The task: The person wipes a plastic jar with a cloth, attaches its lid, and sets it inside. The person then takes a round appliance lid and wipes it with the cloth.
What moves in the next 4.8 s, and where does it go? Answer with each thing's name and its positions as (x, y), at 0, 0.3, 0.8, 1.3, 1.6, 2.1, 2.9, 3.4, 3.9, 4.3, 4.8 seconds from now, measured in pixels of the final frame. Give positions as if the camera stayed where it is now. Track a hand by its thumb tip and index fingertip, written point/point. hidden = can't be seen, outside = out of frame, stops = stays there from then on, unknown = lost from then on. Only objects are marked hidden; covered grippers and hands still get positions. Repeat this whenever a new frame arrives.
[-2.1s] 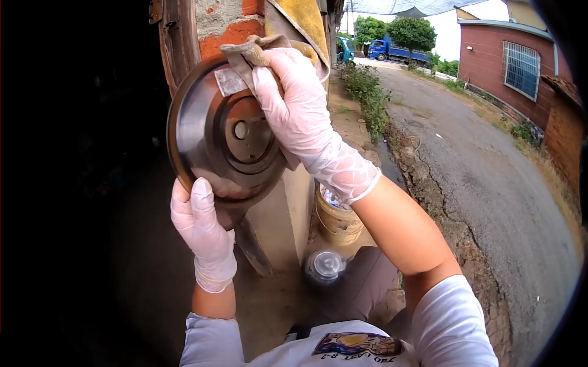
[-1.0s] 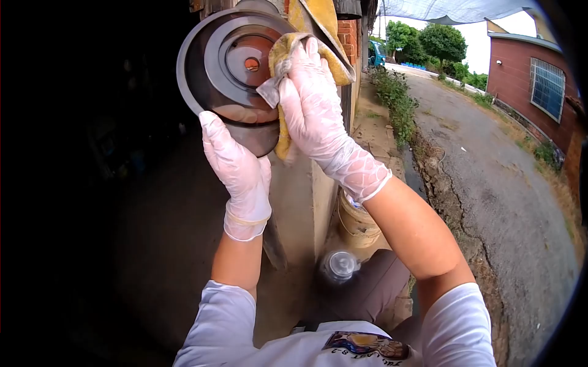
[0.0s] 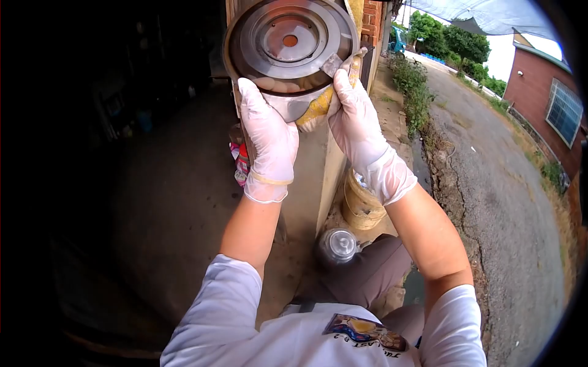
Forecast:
round smoky transparent appliance lid: (290, 44) (305, 32) (284, 71) (276, 72) (292, 78) (310, 88) (276, 38) (308, 68) (307, 56) (313, 68) (310, 82)
yellow and grey cloth: (322, 99) (360, 38) (349, 42) (357, 65) (360, 40) (368, 46) (342, 49) (366, 48) (372, 42) (371, 46) (368, 25)
left hand: (238, 83)/(273, 80) (275, 87)/(274, 79) (264, 94)/(263, 74) (272, 113)/(245, 72) (288, 130)/(262, 79) (298, 154)/(283, 86) (279, 59)/(284, 40) (284, 67)/(286, 54) (269, 49)/(277, 39) (276, 40)/(288, 40) (280, 44)/(296, 55)
right hand: (341, 73)/(332, 62) (345, 69)/(349, 52) (352, 104)/(331, 80) (364, 104)/(356, 94) (360, 93)/(363, 79) (379, 81)/(376, 68) (323, 140)/(312, 106) (363, 113)/(352, 82) (360, 123)/(345, 102) (355, 150)/(336, 119) (369, 119)/(358, 113)

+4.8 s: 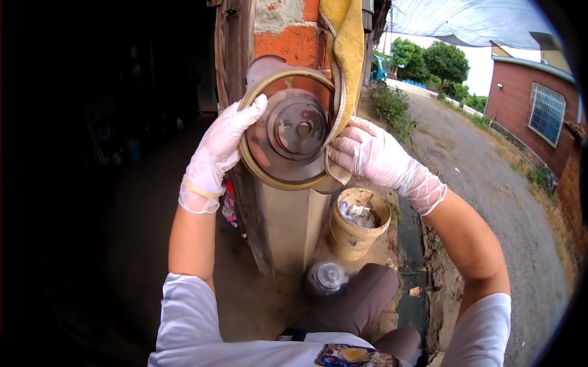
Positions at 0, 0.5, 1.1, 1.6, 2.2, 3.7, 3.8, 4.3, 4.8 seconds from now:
round smoky transparent appliance lid: (292, 128) (271, 120) (296, 131) (281, 129) (286, 100) (301, 99) (304, 105) (314, 130) (302, 107)
yellow and grey cloth: (345, 69) (323, 82) (330, 50) (332, 73) (338, 76) (356, 93) (355, 92) (366, 79) (348, 92)
left hand: (265, 94)/(279, 102) (274, 154)/(257, 118) (265, 155)/(271, 114) (279, 147)/(278, 115) (276, 119)/(282, 103) (292, 128)/(309, 108) (298, 133)/(311, 111) (302, 139)/(312, 113) (276, 122)/(289, 103)
right hand: (347, 159)/(336, 154) (307, 184)/(304, 176) (333, 103)/(304, 90) (311, 152)/(295, 105) (308, 171)/(293, 125) (308, 166)/(294, 126) (320, 170)/(307, 133) (328, 147)/(325, 129) (315, 166)/(304, 146)

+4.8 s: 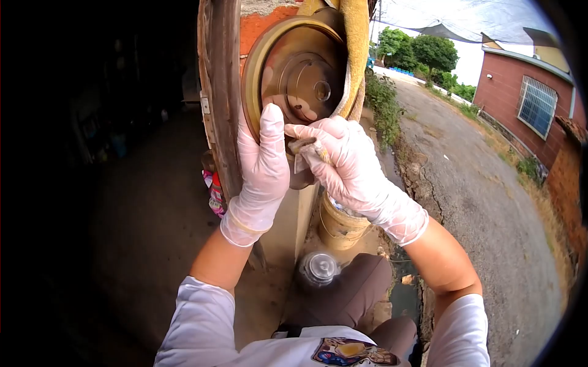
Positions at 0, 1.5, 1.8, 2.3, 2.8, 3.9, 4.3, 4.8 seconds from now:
round smoky transparent appliance lid: (300, 84) (282, 106) (288, 119) (298, 158) (328, 134) (339, 151) (341, 180) (346, 121)
yellow and grey cloth: (354, 69) (331, 109) (344, 93) (354, 111) (352, 107) (378, 57) (363, 51) (381, 37)
left hand: (267, 102)/(282, 81) (257, 140)/(244, 92) (244, 123)/(261, 103) (260, 147)/(273, 136) (320, 192)/(279, 118) (327, 151)/(328, 123) (343, 129)/(344, 122) (300, 136)/(299, 72)
right hand: (312, 156)/(300, 132) (299, 206)/(279, 168) (334, 172)/(314, 146) (383, 143)/(371, 146) (339, 157)/(335, 151) (364, 100)/(380, 83) (352, 124)/(345, 102) (384, 88)/(393, 68)

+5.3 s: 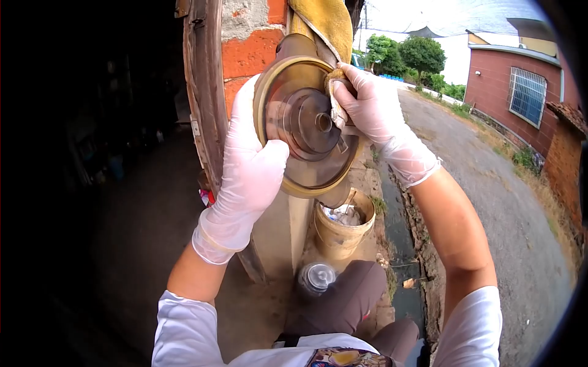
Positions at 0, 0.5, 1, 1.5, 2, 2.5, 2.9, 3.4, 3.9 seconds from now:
round smoky transparent appliance lid: (308, 126) (334, 151) (312, 179) (303, 184) (303, 189) (320, 184) (303, 155) (269, 138) (244, 109)
yellow and grey cloth: (326, 37) (353, 34) (345, 80) (354, 92) (317, 96) (314, 75) (309, 74) (329, 98) (304, 126)
left hand: (278, 143)/(273, 72) (308, 125)/(324, 93) (283, 154)/(306, 125) (277, 152)/(295, 129) (283, 114)/(302, 126) (282, 85)/(320, 105) (259, 102)/(284, 109) (209, 101)/(225, 96) (208, 95)/(202, 81)
right hand: (336, 85)/(341, 74) (332, 103)/(332, 91) (372, 99)/(365, 90) (385, 103)/(372, 91) (325, 136)/(324, 117) (307, 128)/(304, 116) (330, 107)/(326, 95) (345, 119)/(346, 106) (317, 153)/(319, 134)

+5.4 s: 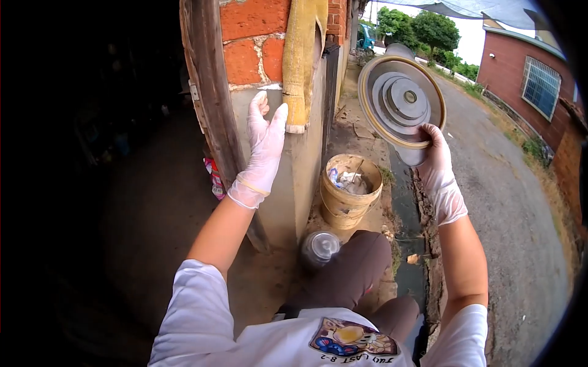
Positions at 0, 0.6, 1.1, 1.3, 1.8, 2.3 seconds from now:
round smoky transparent appliance lid: (402, 101) (412, 116) (436, 133) (430, 132) (322, 95) (301, 84)
yellow and grey cloth: (301, 60) (308, 86) (326, 102) (331, 104) (285, 51) (301, 60)
left hand: (284, 105)/(263, 93) (300, 114)/(308, 104) (306, 116)/(323, 98) (287, 106)/(327, 95) (300, 113)/(314, 98) (222, 74)/(259, 61)
right hand: (425, 125)/(418, 126) (424, 139)/(412, 139) (397, 135)/(394, 146) (386, 132)/(382, 142) (346, 107)/(340, 121) (349, 80)/(346, 82)

